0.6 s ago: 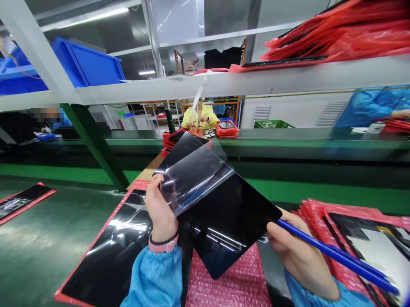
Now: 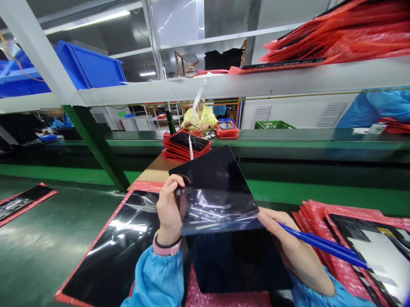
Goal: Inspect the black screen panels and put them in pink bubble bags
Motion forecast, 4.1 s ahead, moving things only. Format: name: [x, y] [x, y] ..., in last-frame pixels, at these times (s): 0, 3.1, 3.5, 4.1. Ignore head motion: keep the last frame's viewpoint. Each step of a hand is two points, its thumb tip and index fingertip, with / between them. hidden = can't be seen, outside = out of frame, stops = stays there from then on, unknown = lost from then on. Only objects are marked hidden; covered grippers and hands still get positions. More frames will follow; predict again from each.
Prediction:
black screen panel: [227, 223] [251, 252] [251, 253] [237, 258]
blue pen: [324, 245] [304, 220] [303, 219] [286, 216]
left hand: [176, 181]/[181, 187] [205, 187]/[209, 172] [204, 185]/[208, 171] [210, 206]/[205, 189]
right hand: [260, 214]/[252, 211] [274, 198]/[282, 197] [271, 196]/[279, 194] [267, 199]/[274, 195]

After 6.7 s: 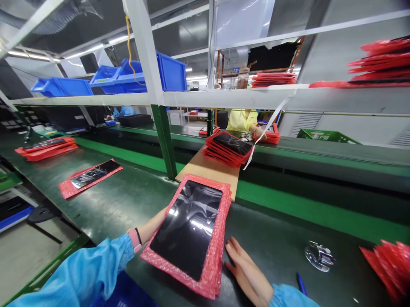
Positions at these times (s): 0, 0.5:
black screen panel: [188, 227] [199, 227]
pink bubble bag: [188, 231] [198, 228]
stack of black panels in pink bubble bags: [190, 236] [200, 230]
left hand: [178, 207]/[180, 215] [183, 200]/[186, 215]
right hand: [230, 243]/[226, 233] [222, 221]/[213, 220]

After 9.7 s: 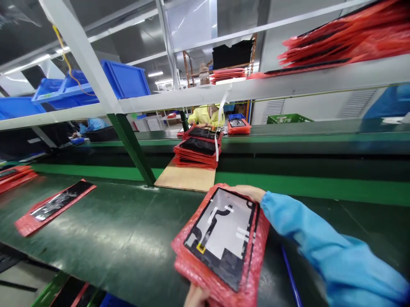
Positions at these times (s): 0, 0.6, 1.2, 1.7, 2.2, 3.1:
blue pen: [290, 275] [290, 275] [314, 240] [333, 224] [319, 224] [348, 213]
stack of silver-backed panels in pink bubble bags: [221, 246] [253, 250] stops
black screen panel with silver back: [222, 236] [238, 238] [242, 238] [251, 196] [246, 198] [246, 199]
pink bubble bag: [221, 241] [254, 245] stops
left hand: [203, 258]/[209, 253] [194, 247]/[190, 253] [228, 218]/[227, 213] [229, 179]/[226, 169] [217, 175]/[218, 166] [214, 176]/[213, 166]
right hand: [234, 182]/[227, 186] [287, 251]/[292, 245] [312, 230]/[295, 219] [291, 203]/[278, 198] [274, 206]/[301, 227] [279, 191]/[277, 198]

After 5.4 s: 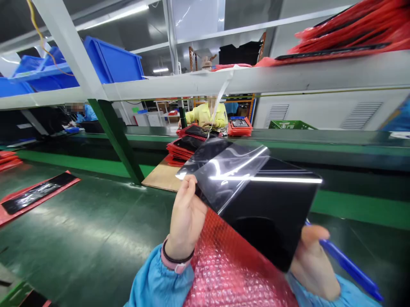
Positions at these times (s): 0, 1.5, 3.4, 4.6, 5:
blue pen: [346, 264] [371, 282] hidden [352, 220] [352, 223]
black screen panel with silver back: [253, 200] [215, 206] [269, 250] [283, 238] [261, 248]
left hand: [192, 179]/[193, 177] [161, 178]/[164, 183] [214, 248]/[237, 260] [245, 277]/[228, 193] [220, 202]/[220, 173]
right hand: [306, 219]/[267, 192] [277, 234]/[261, 238] unknown

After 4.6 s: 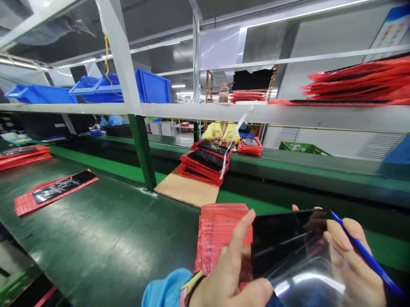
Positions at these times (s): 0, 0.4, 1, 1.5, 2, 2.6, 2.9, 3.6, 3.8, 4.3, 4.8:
blue pen: [365, 254] [367, 258] [368, 262] [348, 261] [325, 280] outside outside outside outside [299, 305] [300, 296]
black screen panel with silver back: [298, 260] [277, 265] [280, 271] [280, 285] [238, 269] [239, 270] [242, 275] [184, 244] [167, 244] [168, 249] [168, 249]
pink bubble bag: [221, 237] [221, 237] [221, 237] [221, 237] [247, 279] [247, 277] [240, 283] [182, 255] [165, 251] [169, 253] [169, 253]
left hand: [266, 287]/[247, 211] [240, 218]/[237, 191] [240, 213]/[237, 192] [250, 237]/[230, 194] [219, 230]/[210, 210] [211, 231]/[207, 230] [210, 233]/[207, 224] [173, 237]/[182, 218] [154, 240]/[164, 223] [175, 236]/[174, 225] [212, 256]/[212, 246]

